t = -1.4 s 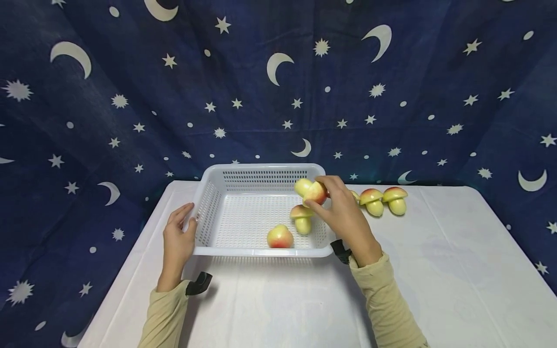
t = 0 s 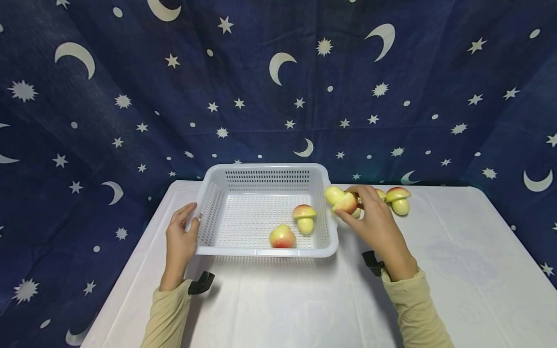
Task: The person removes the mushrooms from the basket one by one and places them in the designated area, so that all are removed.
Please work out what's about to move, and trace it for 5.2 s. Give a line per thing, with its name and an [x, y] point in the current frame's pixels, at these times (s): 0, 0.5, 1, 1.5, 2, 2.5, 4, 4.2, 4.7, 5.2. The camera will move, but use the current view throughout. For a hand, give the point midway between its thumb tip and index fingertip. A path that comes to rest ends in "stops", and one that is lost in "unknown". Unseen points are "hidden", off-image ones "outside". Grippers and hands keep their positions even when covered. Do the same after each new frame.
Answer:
yellow and red toy mushroom: [341, 200] [350, 206] [359, 216] [360, 224] [361, 227] [362, 228] [358, 237] hidden hidden hidden
right hand: [344, 203] [354, 210] [360, 217] [364, 223] [364, 229] [366, 231] [350, 209] [344, 207] [331, 206] [322, 206]

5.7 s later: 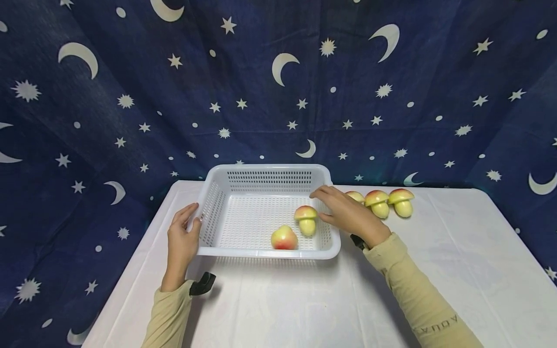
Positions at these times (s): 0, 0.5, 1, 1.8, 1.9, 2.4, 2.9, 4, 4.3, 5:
yellow and red toy mushroom: [306, 219] [306, 219] [306, 219] [305, 221] [305, 221] [304, 219] [305, 218] [320, 210] [325, 210] [339, 209]
right hand: [316, 207] [310, 208] [306, 211] [306, 218] [305, 218] [304, 217] [305, 216] [323, 206] [329, 205] [348, 204]

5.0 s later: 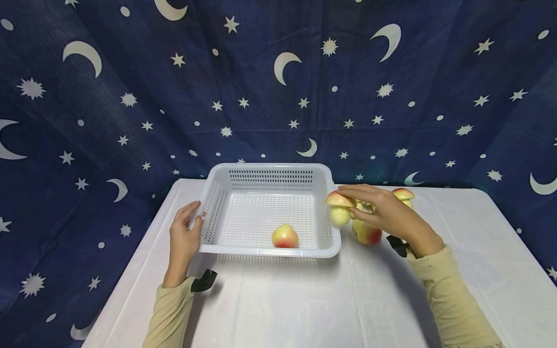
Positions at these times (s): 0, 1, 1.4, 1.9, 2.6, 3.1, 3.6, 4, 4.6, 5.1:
yellow and red toy mushroom: [339, 208] [368, 209] [378, 213] [388, 218] [395, 225] [396, 230] stops
right hand: [349, 203] [376, 206] [386, 207] [396, 213] [401, 221] [402, 225] [401, 228] [399, 227] [398, 224] [391, 220]

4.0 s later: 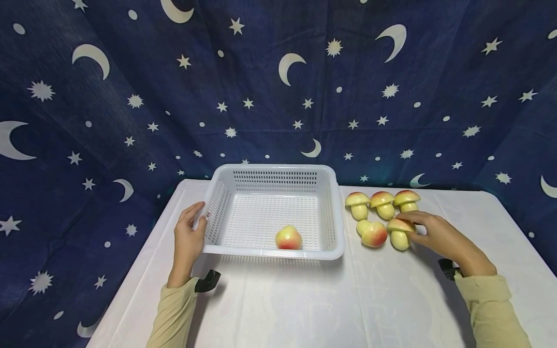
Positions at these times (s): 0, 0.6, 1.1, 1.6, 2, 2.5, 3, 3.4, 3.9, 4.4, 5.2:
right hand: [404, 229] [403, 226] [396, 222] [384, 223] [373, 222] [358, 220] [345, 221] [333, 220] [319, 224] [307, 229] [295, 232]

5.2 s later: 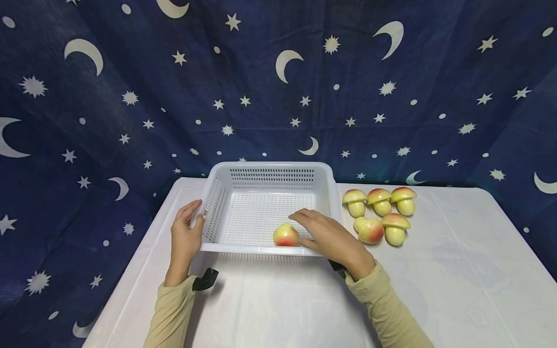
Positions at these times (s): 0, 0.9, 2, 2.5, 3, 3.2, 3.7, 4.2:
yellow and red toy mushroom: [286, 235] [285, 236] [286, 233] [286, 233] [289, 229] [291, 227] [297, 225] [306, 220]
right hand: [293, 230] [285, 233] [287, 233] [286, 234] [289, 230] [291, 229] [299, 228] [310, 225]

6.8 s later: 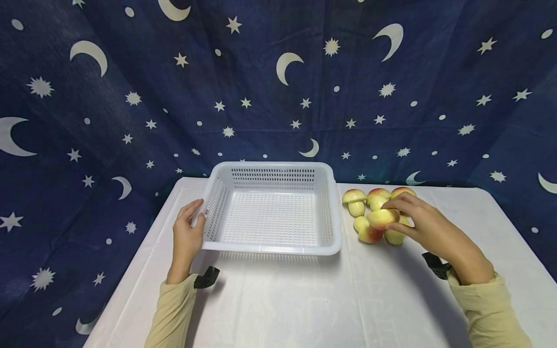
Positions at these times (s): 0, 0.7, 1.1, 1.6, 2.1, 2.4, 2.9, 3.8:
yellow and red toy mushroom: [382, 215] [402, 219] [411, 221] [416, 224] [419, 227] stops
right hand: [389, 221] [409, 225] [419, 227] [423, 230] [426, 232] [426, 234] [424, 234] [421, 229]

